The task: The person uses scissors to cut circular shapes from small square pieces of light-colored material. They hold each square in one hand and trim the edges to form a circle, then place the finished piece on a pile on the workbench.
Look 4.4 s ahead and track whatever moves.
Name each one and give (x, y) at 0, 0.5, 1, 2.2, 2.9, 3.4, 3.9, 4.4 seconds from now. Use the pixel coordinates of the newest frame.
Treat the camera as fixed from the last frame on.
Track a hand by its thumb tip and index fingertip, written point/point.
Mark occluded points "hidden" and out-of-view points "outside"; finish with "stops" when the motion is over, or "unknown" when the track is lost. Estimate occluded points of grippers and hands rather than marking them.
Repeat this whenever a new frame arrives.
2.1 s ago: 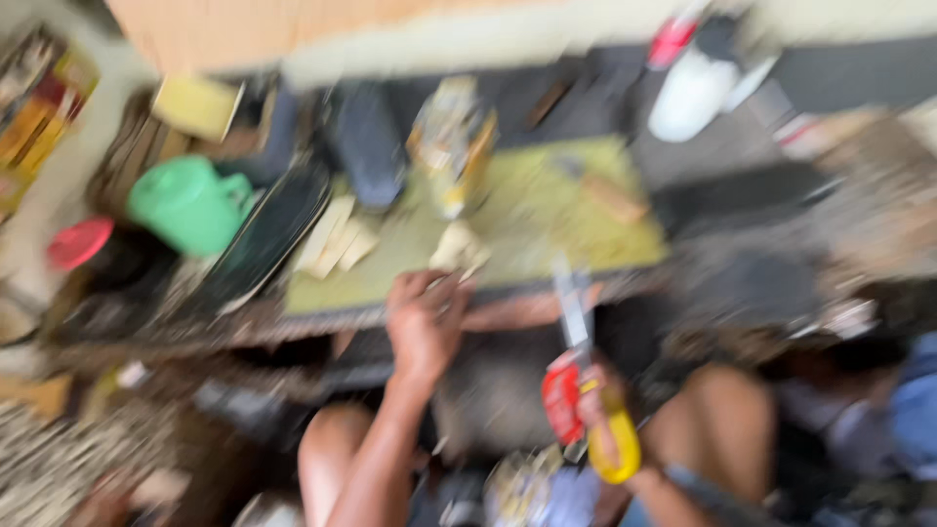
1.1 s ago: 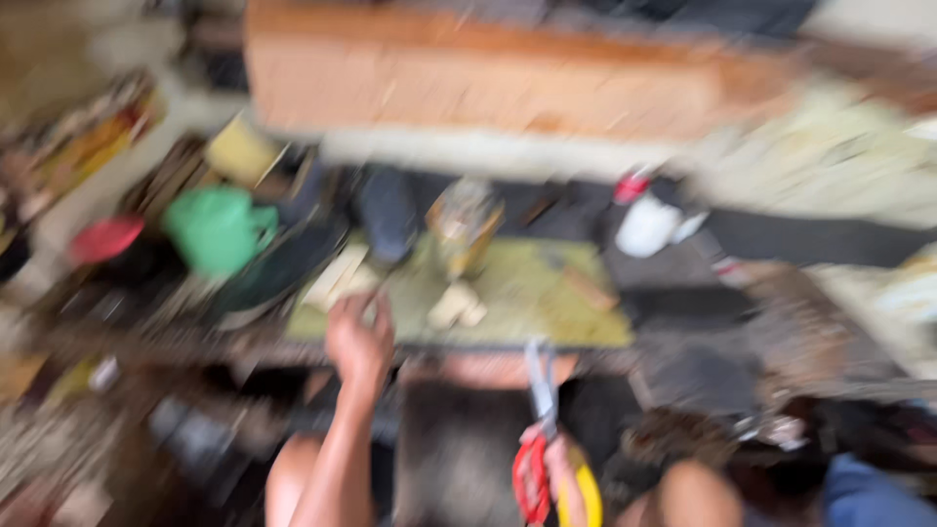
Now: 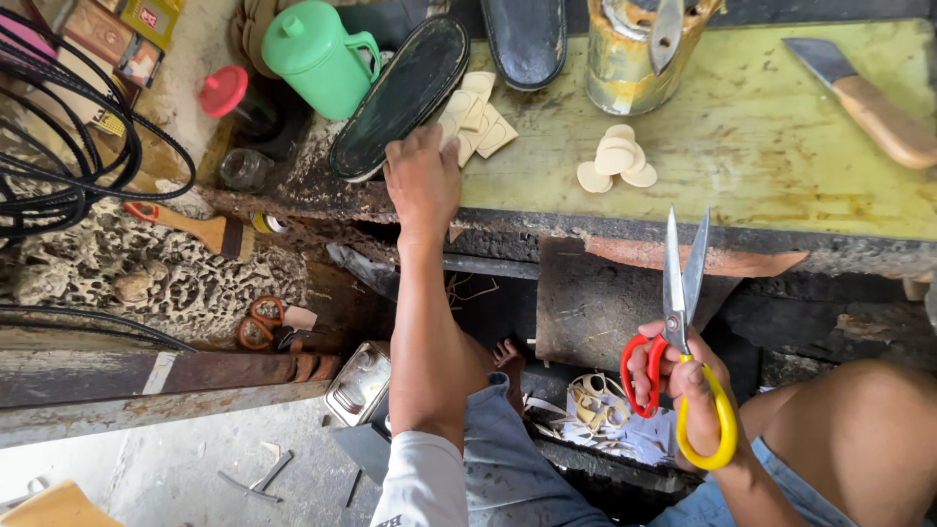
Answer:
scissors with red and yellow handles: (676, 331) (726, 354) (730, 333) (794, 320) (733, 339) (669, 351) stops
cream piece marked with an oval: (455, 117) (433, 122) (690, 224) (738, 226) (642, 294) (649, 285) stops
left hand: (452, 147)/(435, 126) (441, 148)/(408, 119) (669, 239)/(666, 204) (736, 234)/(720, 226) (642, 300)/(639, 288) (653, 300)/(649, 296) (664, 294)/(659, 293) (642, 298)/(641, 300)
right hand: (696, 374)/(647, 338) (740, 395)/(693, 355) (719, 363)/(706, 316) (793, 346)/(745, 322) (689, 366)/(698, 327) (649, 387)/(652, 346) (648, 385)/(649, 343) (649, 383)/(645, 358)

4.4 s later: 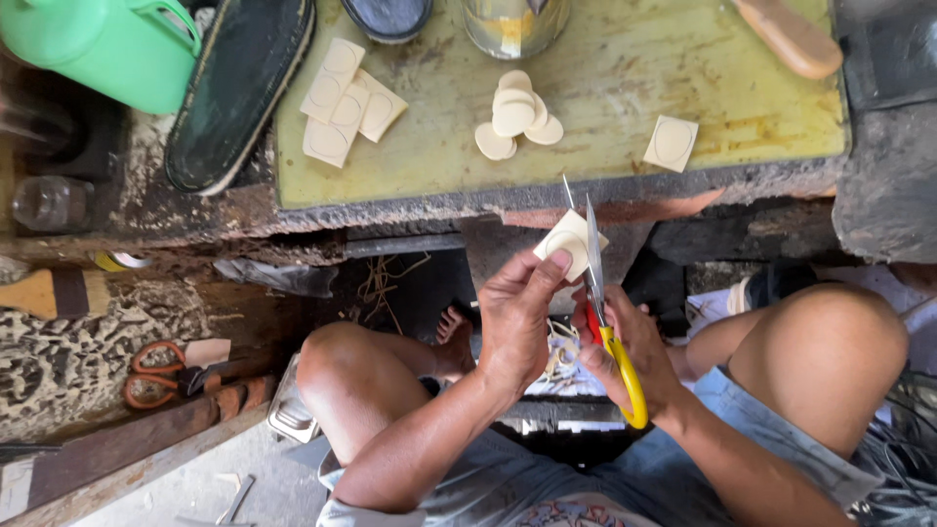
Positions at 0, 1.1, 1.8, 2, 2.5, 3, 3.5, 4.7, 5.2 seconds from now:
scissors with red and yellow handles: (599, 309) (608, 313) (611, 317) (610, 318) (611, 317) (620, 320) stops
cream piece marked with an oval: (570, 244) (577, 253) (580, 264) (580, 267) (579, 265) (587, 278) stops
left hand: (565, 261)/(565, 262) (576, 261)/(576, 272) (582, 271)/(582, 271) (578, 271)/(576, 270) (575, 271)/(575, 267) (586, 283)/(584, 280) (582, 277)/(579, 272) (582, 282)/(588, 280) (593, 286)/(592, 297)
right hand: (585, 353)/(579, 319) (592, 357)/(583, 318) (598, 366)/(586, 321) (598, 366)/(586, 322) (598, 364)/(589, 325) (612, 375)/(594, 331) (613, 380)/(593, 337) stops

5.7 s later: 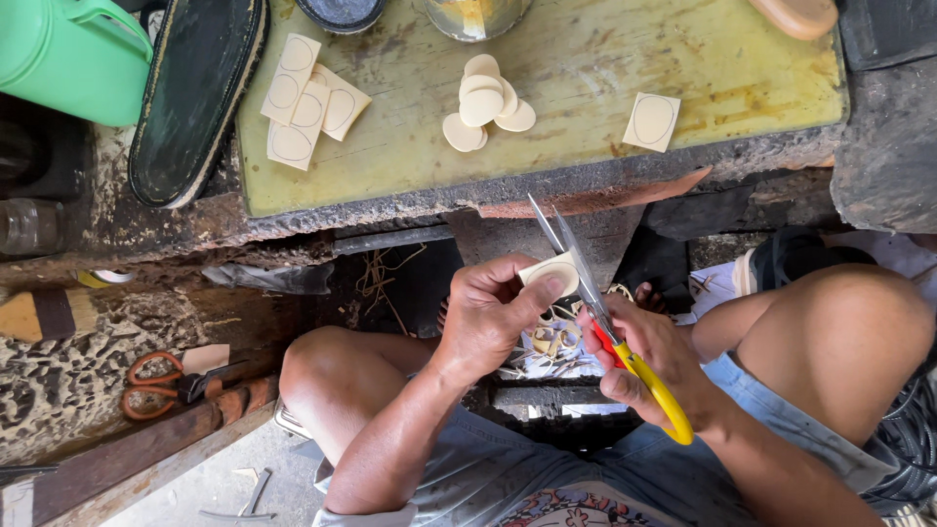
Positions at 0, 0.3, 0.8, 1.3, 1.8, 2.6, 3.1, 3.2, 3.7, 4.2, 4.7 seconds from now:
left hand: (559, 280)/(557, 290) (561, 281)/(569, 273) (580, 280)/(579, 294) (569, 277)/(564, 277) (569, 272)/(576, 286) (561, 276)/(554, 308) (554, 272)/(565, 272) (561, 273)/(575, 283) (566, 278)/(572, 289) (553, 276)/(560, 269) (576, 287)/(576, 287)
right hand: (611, 382)/(580, 337) (604, 362)/(581, 323) (587, 369)/(583, 304) (593, 380)/(585, 344) (582, 365)/(582, 319) (606, 376)/(578, 331) (594, 365)/(575, 324) (596, 366)/(581, 328) (610, 373)/(576, 330) (596, 359)/(575, 328) (599, 384)/(582, 337)

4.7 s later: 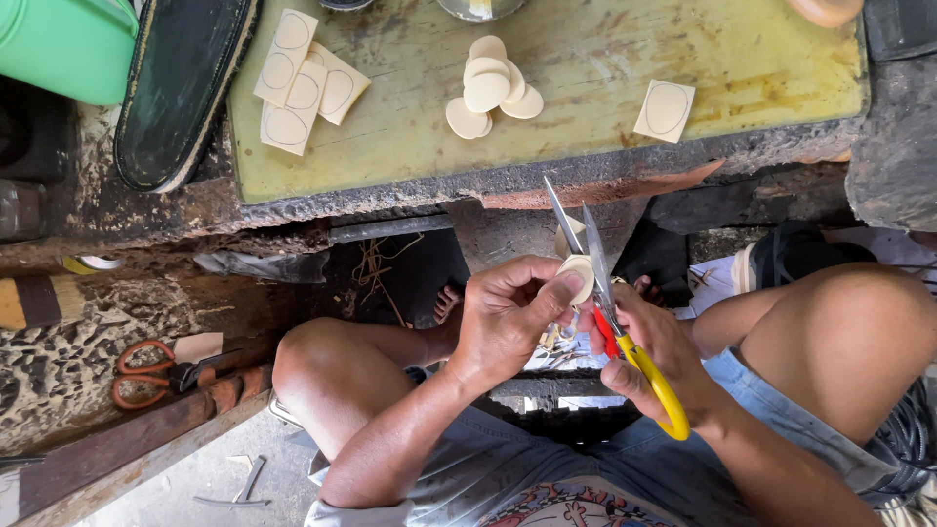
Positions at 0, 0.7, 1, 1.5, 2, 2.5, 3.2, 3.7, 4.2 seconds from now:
scissors with red and yellow handles: (612, 318) (613, 311) (614, 316) (612, 309) (612, 318) (613, 316) (608, 326) (705, 294) (794, 273)
cream piece marked with an oval: (575, 278) (577, 274) (573, 275) (571, 267) (564, 273) (570, 276) (563, 282) (636, 184) (660, 78)
left hand: (583, 281)/(582, 281) (593, 280)/(591, 294) (588, 282)/(582, 298) (583, 273)/(589, 285) (578, 277)/(572, 291) (591, 282)/(586, 302) (573, 285)/(563, 311) (635, 205)/(632, 174) (678, 113)/(657, 76)
right hand: (604, 381)/(585, 332) (582, 364)/(591, 295) (606, 380)/(586, 330) (594, 364)/(591, 326) (602, 379)/(586, 332) (603, 383)/(593, 327) (615, 387)/(580, 330) (717, 366)/(652, 294) (860, 321)/(718, 258)

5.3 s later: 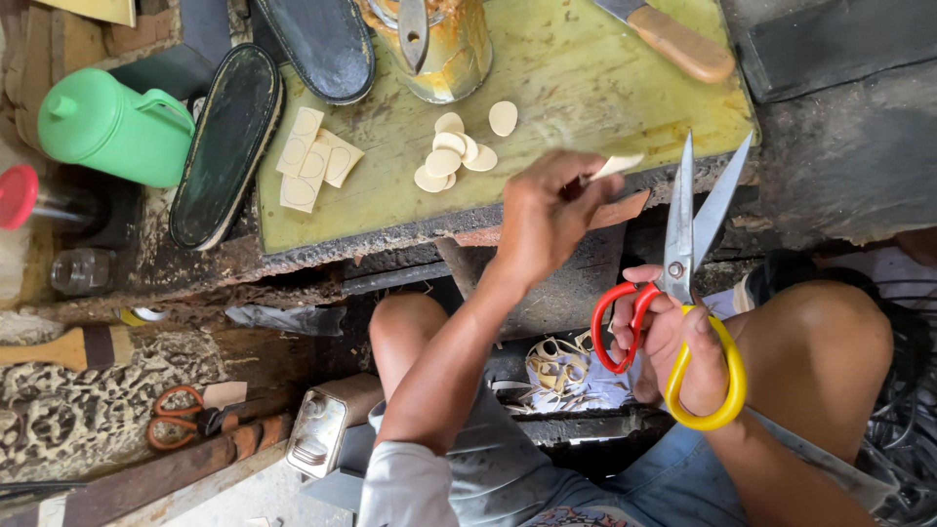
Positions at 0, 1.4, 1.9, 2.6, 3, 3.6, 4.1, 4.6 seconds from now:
scissors with red and yellow handles: (678, 281) (546, 319) stops
cream piece marked with an oval: (615, 167) (508, 265) (507, 270) (515, 281) (519, 284) stops
left hand: (612, 177)/(606, 168) (500, 270)/(503, 265) (499, 274)/(503, 271) (516, 284)/(519, 279) (514, 287)/(515, 280) (529, 291)/(532, 292) (524, 290)/(525, 292) (515, 289)/(526, 303)
right hand: (704, 320)/(628, 276) (534, 366)/(532, 319) (532, 363)/(534, 327) (538, 367)/(539, 326) (538, 371)/(536, 332) (549, 369)/(542, 326) (544, 380)/(545, 349) (545, 365)/(541, 332)

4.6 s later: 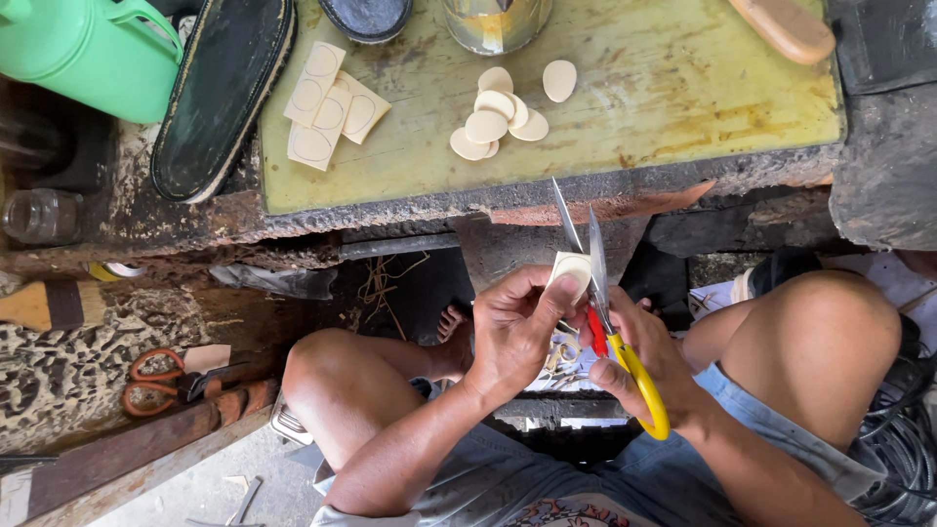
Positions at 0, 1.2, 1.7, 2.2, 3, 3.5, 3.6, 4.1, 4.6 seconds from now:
right hand: (600, 366)/(579, 323) (597, 371)/(578, 328) (609, 375)/(578, 338) (598, 370)/(582, 336) (600, 385)/(575, 335) (596, 370)/(583, 329) (596, 370)/(584, 327) (600, 381)/(585, 346) (592, 373)/(581, 320)

